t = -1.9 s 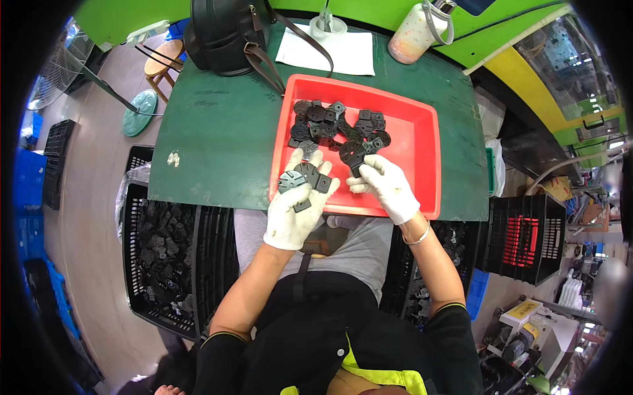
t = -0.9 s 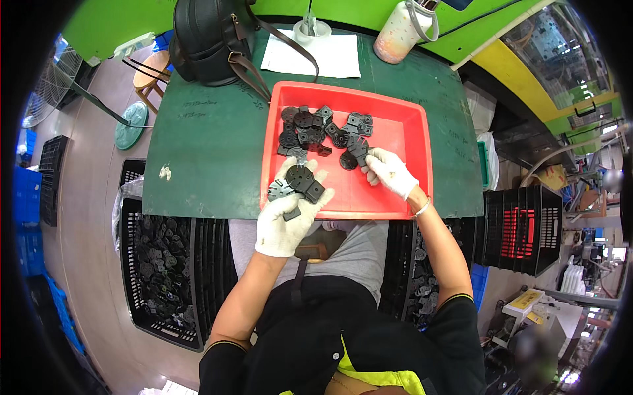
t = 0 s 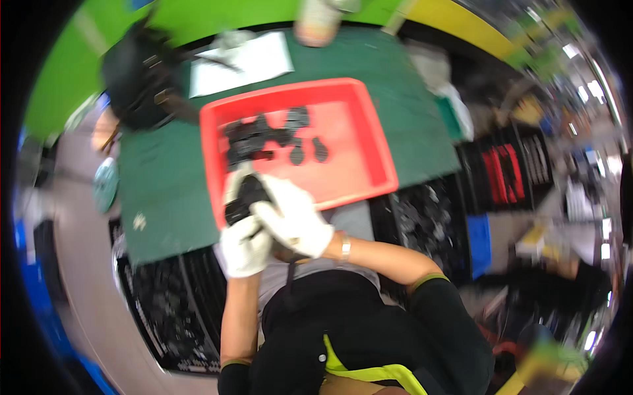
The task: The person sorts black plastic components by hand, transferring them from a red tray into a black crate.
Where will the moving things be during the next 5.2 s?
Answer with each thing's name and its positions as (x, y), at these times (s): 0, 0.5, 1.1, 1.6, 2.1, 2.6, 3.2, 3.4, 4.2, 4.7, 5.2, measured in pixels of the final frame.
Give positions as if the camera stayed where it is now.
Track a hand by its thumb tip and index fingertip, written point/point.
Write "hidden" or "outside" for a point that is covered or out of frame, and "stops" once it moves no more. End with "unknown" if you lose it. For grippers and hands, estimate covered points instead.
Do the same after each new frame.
stack of black plastic parts: (240, 207) (247, 216) (228, 217) (241, 211) (253, 207) (255, 206) (251, 207) (254, 206) stops
black slotted plastic disc with tab: (319, 149) (319, 149) (310, 151) (297, 154) (322, 158) (302, 150) (251, 205) (252, 205) stops
black slotted plastic disc with tab: hidden hidden hidden hidden hidden hidden (292, 121) (296, 121) (308, 167) stops
black slotted plastic disc with tab: hidden hidden hidden hidden hidden hidden hidden hidden (297, 125) (302, 127) (303, 154)
left hand: (258, 221)/(244, 179) (248, 209)/(247, 175) (195, 208)/(216, 189) (207, 202)/(225, 182) (226, 197)/(236, 185) (224, 196)/(239, 179) (243, 205)/(238, 183) (249, 201)/(239, 184) (247, 200)/(241, 183) stops
right hand: (259, 209)/(259, 180) (400, 212)/(404, 204) (325, 154)/(318, 145) (303, 162)/(300, 150) (327, 148)/(316, 138) (315, 154)/(310, 161) (275, 197)/(274, 188) (306, 132)/(300, 118) (310, 133)/(314, 119) (318, 132)/(311, 136) (319, 149)/(315, 151)

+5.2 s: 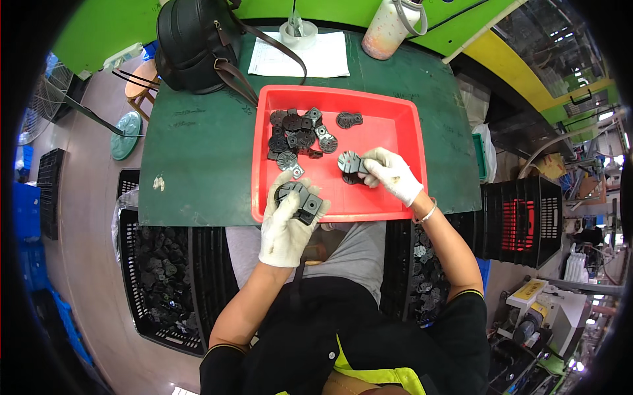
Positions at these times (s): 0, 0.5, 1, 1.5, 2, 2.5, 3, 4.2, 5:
stack of black plastic parts: (299, 201) (301, 203) (299, 201) (301, 202) (304, 199) (300, 197) (301, 197) (311, 229) (329, 240)
black slotted plastic disc with tab: (351, 178) (351, 178) (351, 178) (351, 178) (351, 178) (351, 178) (350, 181) (400, 240) hidden
black slotted plastic disc with tab: (352, 163) (357, 174) (357, 174) (357, 174) (357, 174) (357, 174) (350, 179) (401, 239) hidden
black slotted plastic disc with tab: (348, 119) (350, 125) (356, 126) (366, 131) (338, 171) (358, 173) (349, 177) (401, 238) hidden
left hand: (293, 193)/(290, 174) (292, 195)/(289, 175) (292, 193)/(289, 173) (293, 194)/(291, 174) (287, 191)/(295, 172) (298, 196)/(291, 173) (300, 198)/(292, 173) (303, 234)/(303, 197) (339, 256)/(324, 217)
right hand: (366, 162)/(360, 163) (357, 131)/(357, 118) (363, 137)/(370, 127) (375, 138)/(372, 142) (356, 179)/(349, 173) (369, 163)/(375, 155) (359, 187)/(359, 175) (389, 243)/(399, 236) (344, 254)/(341, 230)

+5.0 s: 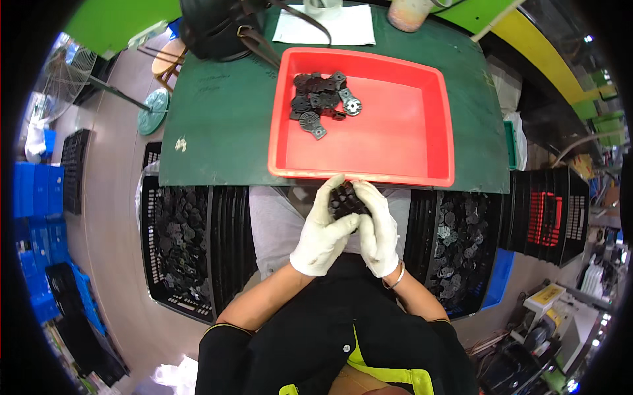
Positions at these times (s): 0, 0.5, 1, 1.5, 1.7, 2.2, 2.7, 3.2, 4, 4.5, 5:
stack of black plastic parts: (346, 201) (343, 206) (314, 216) hidden hidden hidden hidden hidden hidden hidden hidden
black slotted plastic disc with tab: hidden hidden hidden hidden hidden (333, 114) (341, 133) (346, 125) (291, 160) (296, 164) (298, 164)
black slotted plastic disc with tab: (312, 123) (312, 123) (312, 123) (312, 123) (312, 123) (312, 123) (312, 123) (312, 123) (336, 118) (296, 160) (297, 161)
black slotted plastic disc with tab: hidden hidden hidden hidden hidden hidden hidden hidden (347, 103) (347, 103) (357, 112)
left hand: (356, 218)/(343, 177) (346, 225)/(334, 180) (324, 223)/(318, 189) (236, 230)/(232, 227) (176, 229)/(171, 234) (207, 192)/(196, 178) (267, 179)/(263, 160) (288, 161)/(281, 139) (264, 155)/(284, 139) (295, 153)/(294, 138) (294, 152)/(294, 138)
right hand: (362, 218)/(360, 190) (362, 218)/(358, 193) (331, 231)/(331, 202) (315, 248)/(306, 230) (305, 255)/(291, 240) (345, 121)/(350, 115) (336, 145)/(356, 124) (356, 135)/(353, 137) (340, 126)/(339, 125) (325, 149)/(335, 147) (361, 113)/(361, 109)

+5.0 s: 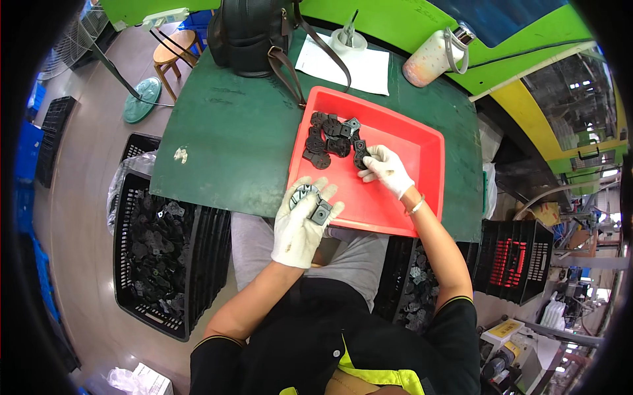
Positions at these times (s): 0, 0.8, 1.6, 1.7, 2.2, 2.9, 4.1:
black slotted plastic disc with tab: (311, 204) (316, 204) (320, 205) (320, 204) (311, 207) (313, 207) (313, 218)
black slotted plastic disc with tab: (361, 157) (335, 200) (358, 162) (364, 169) (313, 202) (318, 201) (320, 211)
black slotted plastic disc with tab: hidden hidden (346, 128) (346, 128) (346, 128) (365, 159) (348, 174)
left hand: (311, 194)/(309, 177) (305, 185)/(322, 181) (324, 202)/(320, 182) (323, 203)/(319, 181) (319, 201)/(311, 181) (322, 201)/(313, 178) (319, 221)/(320, 184)
right hand: (366, 160)/(365, 155) (350, 202)/(345, 192) (356, 176)/(361, 155) (365, 183)/(375, 162) (322, 221)/(331, 197) (370, 168)/(375, 155) (361, 182)/(362, 173)

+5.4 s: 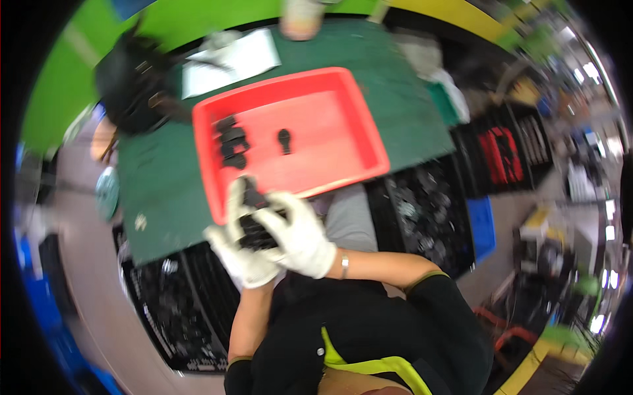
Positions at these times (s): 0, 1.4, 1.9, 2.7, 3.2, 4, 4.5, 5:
black slotted plastic disc with tab: (285, 139) (286, 135) (275, 144) (263, 162) (351, 200) hidden hidden hidden
black slotted plastic disc with tab: hidden hidden hidden hidden hidden (240, 138) (290, 131) (259, 131)
left hand: (200, 229)/(240, 183) (232, 193)/(240, 181) (219, 196)/(239, 179) (233, 196)/(237, 178) (238, 194)/(236, 177) (250, 198)/(242, 180) (224, 197)/(239, 177) (228, 197)/(241, 179)
right hand: (263, 249)/(260, 209) (298, 143)/(305, 126) (294, 144)/(289, 148) (284, 166)/(278, 160) (362, 205)/(360, 197) (254, 144)/(253, 127) (293, 140)/(303, 127) (266, 140)/(269, 123)

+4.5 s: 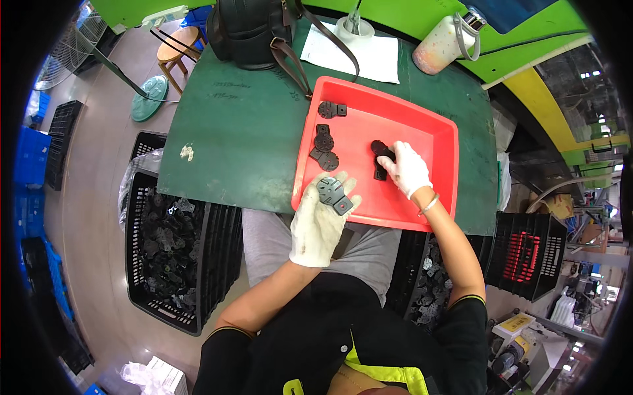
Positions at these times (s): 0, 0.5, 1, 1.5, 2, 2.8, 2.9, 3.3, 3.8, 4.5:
black slotted plastic disc with tab: (333, 195) (337, 196) (337, 196) (324, 194) (332, 198) (342, 202) (341, 203) (344, 198) (339, 212) (336, 210)
black slotted plastic disc with tab: (381, 150) (357, 135) (337, 119) (346, 194) (335, 196) (342, 199) (341, 200) (344, 196) (339, 210) (336, 208)
black slotted plastic disc with tab: (330, 110) (330, 110) (335, 117) (348, 195) (382, 158) (370, 188) (369, 191) (374, 186) (363, 143) (385, 160)
black slotted plastic disc with tab: (381, 169) (381, 169) (381, 169) (381, 169) (382, 170) (387, 177) (387, 181) (404, 186) (366, 148) (389, 164)
black slotted plastic disc with tab: (323, 139) (323, 139) (323, 139) (323, 139) (323, 139) (323, 139) (323, 139) (323, 139) (323, 139) (372, 160)
left hand: (309, 185)/(328, 172) (314, 187)/(331, 176) (314, 188)/(330, 174) (304, 186)/(317, 169) (318, 187)/(321, 169) (353, 194)/(353, 183) (355, 195)/(356, 184) (330, 180)/(344, 175) (335, 197)/(334, 184) (336, 197)/(335, 183)
right hand: (380, 160)/(392, 153) (359, 147)/(369, 133) (342, 127)/(349, 114) (354, 204)/(367, 183) (382, 170)/(397, 163) (386, 188)/(367, 198) (382, 193)/(366, 199) (383, 193)/(377, 190) (359, 146)/(358, 134) (384, 164)/(366, 178)

